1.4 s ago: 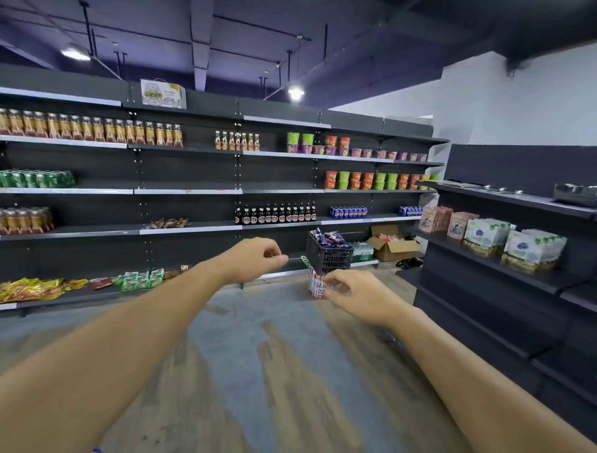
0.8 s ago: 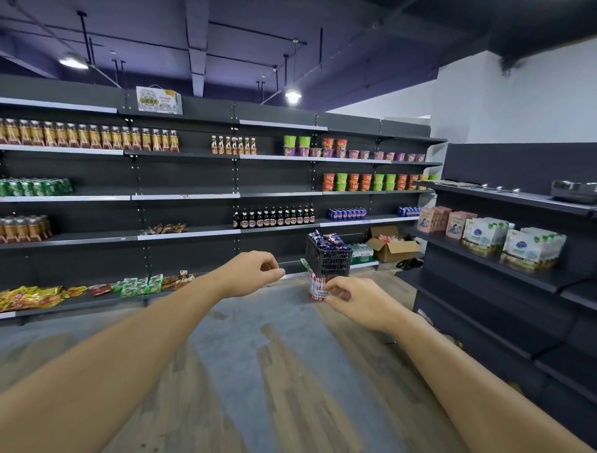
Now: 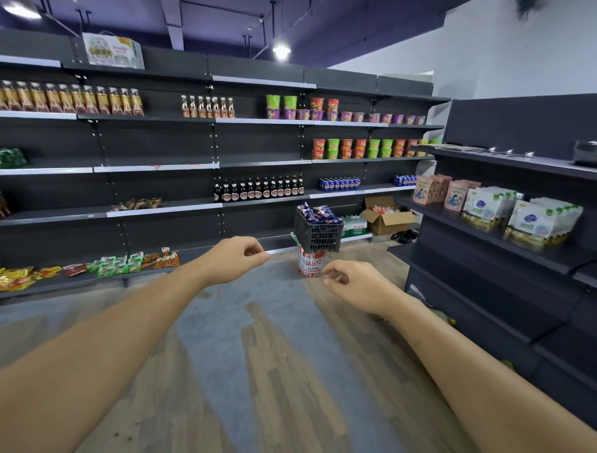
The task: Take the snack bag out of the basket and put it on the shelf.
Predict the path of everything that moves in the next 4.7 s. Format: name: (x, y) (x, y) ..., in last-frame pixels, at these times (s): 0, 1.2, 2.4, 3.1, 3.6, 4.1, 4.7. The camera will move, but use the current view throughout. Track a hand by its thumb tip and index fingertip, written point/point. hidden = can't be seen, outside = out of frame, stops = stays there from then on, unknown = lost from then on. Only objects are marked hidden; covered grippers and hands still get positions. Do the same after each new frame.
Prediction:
blue snack bag: hidden hidden hidden (315, 188) (315, 188) (325, 207) (327, 198)
left hand: (268, 254)/(263, 261) (276, 177)/(274, 181) (264, 158)/(264, 161) (283, 152)/(283, 154) (310, 168)/(309, 170) (324, 207)/(319, 207) (324, 200)/(325, 200)
right hand: (323, 279)/(321, 271) (298, 181)/(297, 181) (278, 160)/(278, 161) (294, 155)/(294, 156) (316, 171)/(317, 173) (327, 210)/(330, 213) (331, 199)/(330, 204)

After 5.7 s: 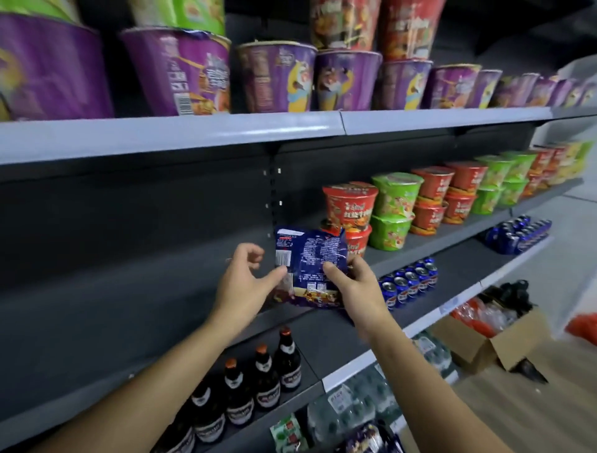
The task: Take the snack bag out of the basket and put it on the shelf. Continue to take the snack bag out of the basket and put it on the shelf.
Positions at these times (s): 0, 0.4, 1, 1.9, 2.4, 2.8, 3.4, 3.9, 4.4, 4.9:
blue snack bag: (311, 267) (254, 260) (253, 278) (276, 262) (263, 242) (254, 240) (255, 234) stops
left hand: (282, 268)/(266, 257) (255, 258)/(249, 248) (251, 260)/(242, 249) (269, 267)/(264, 264) (258, 241)/(255, 241) (247, 239)/(241, 240) (299, 260)/(298, 267) (404, 418)/(397, 422) outside/(376, 451) outside
right hand: (324, 264)/(326, 261) (292, 250)/(280, 246) (269, 256)/(261, 246) (291, 256)/(301, 253) (281, 231)/(284, 223) (273, 231)/(278, 223) (331, 249)/(327, 256) (456, 425)/(448, 434) outside outside

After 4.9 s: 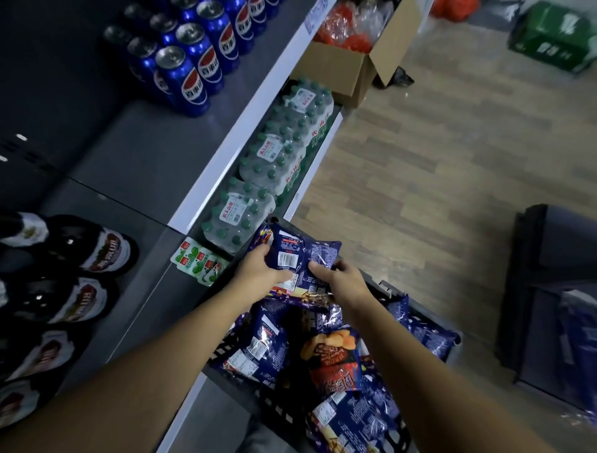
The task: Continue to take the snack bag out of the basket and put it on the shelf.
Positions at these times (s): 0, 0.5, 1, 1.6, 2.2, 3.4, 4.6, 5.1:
blue snack bag: (300, 266) (244, 196) hidden hidden hidden hidden outside outside
left hand: (290, 277)/(286, 257) (208, 208)/(216, 183) unknown
right hand: (310, 268)/(317, 268) (277, 195)/(285, 175) unknown

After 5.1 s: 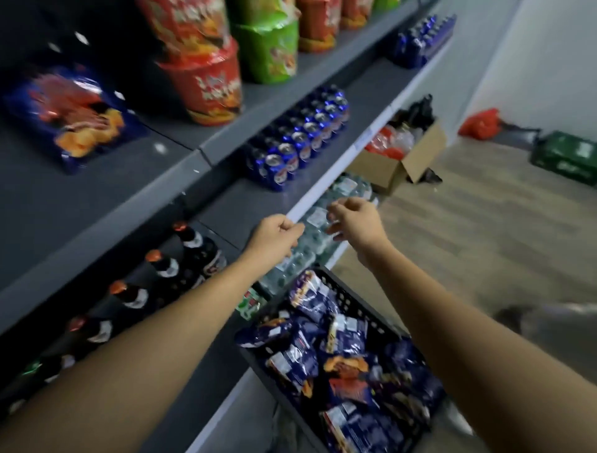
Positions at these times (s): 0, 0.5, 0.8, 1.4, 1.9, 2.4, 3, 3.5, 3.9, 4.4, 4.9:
blue snack bag: (345, 336) (347, 327) (347, 328) (348, 324) (308, 261) (93, 147) outside outside (5, 110) (80, 122) (78, 125)
left hand: (300, 228)/(294, 241) (335, 325)/(325, 332) (345, 338)/(331, 333) (345, 313)/(331, 303) (298, 257)/(292, 251) (82, 155)/(83, 142) outside outside outside (66, 140)/(63, 150) (46, 133)/(19, 137)
right hand: (332, 210)/(329, 215) (364, 324)/(363, 327) (355, 333)/(358, 335) (352, 317)/(358, 323) (320, 252)/(322, 251) (153, 112)/(152, 129) outside (32, 83)/(64, 78) (66, 111)/(76, 102) (112, 105)/(113, 87) (107, 98)/(121, 79)

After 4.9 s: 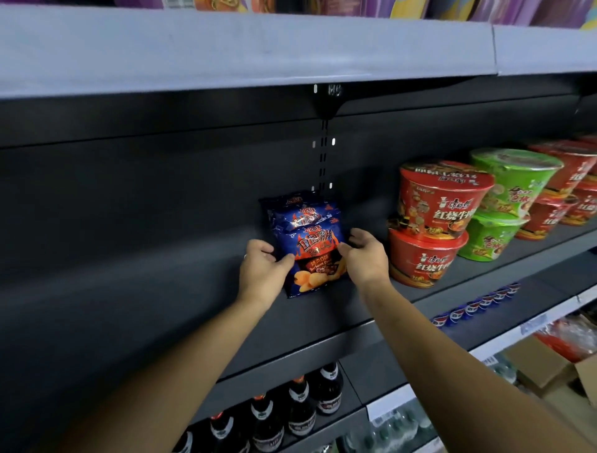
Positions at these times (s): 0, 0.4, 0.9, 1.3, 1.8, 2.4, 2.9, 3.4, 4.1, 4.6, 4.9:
blue snack bag: outside outside outside outside outside outside (387, 304) (297, 264) (346, 254) (332, 268) (331, 281)
left hand: (292, 255)/(274, 251) (327, 266)/(320, 276) (494, 442)/outside outside outside outside (362, 291)/(345, 262) (329, 256)/(314, 245) (323, 255)/(307, 238) (321, 278)/(310, 264) (316, 276)/(303, 255)
right hand: (341, 243)/(354, 229) (392, 261)/(388, 258) outside outside outside outside (406, 277)/(398, 273) (367, 226)/(337, 235) (366, 242)/(359, 236) (368, 248)/(390, 226) (348, 278)/(355, 287)

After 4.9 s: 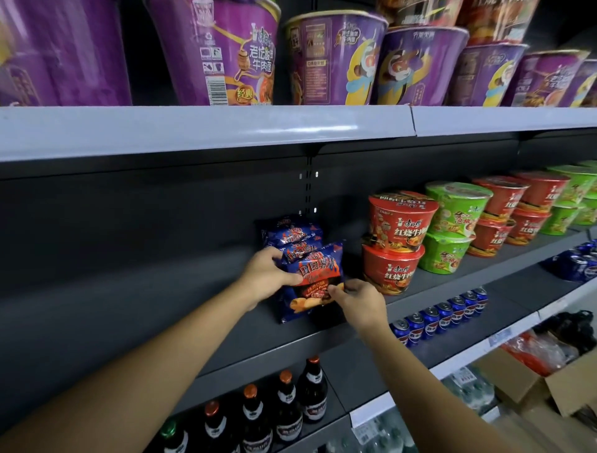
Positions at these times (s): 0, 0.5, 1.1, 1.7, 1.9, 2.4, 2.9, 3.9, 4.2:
blue snack bag: outside outside outside outside outside outside outside (319, 330) (219, 299)
left hand: (302, 280)/(291, 263) (300, 284)/(282, 278) (383, 295)/(375, 308) outside outside outside outside (309, 341)/(297, 314) (204, 309)/(191, 286)
right hand: (328, 284)/(335, 292) (335, 283)/(341, 291) (434, 310)/(431, 326) outside outside outside outside (343, 333)/(331, 334) (238, 298)/(236, 298)

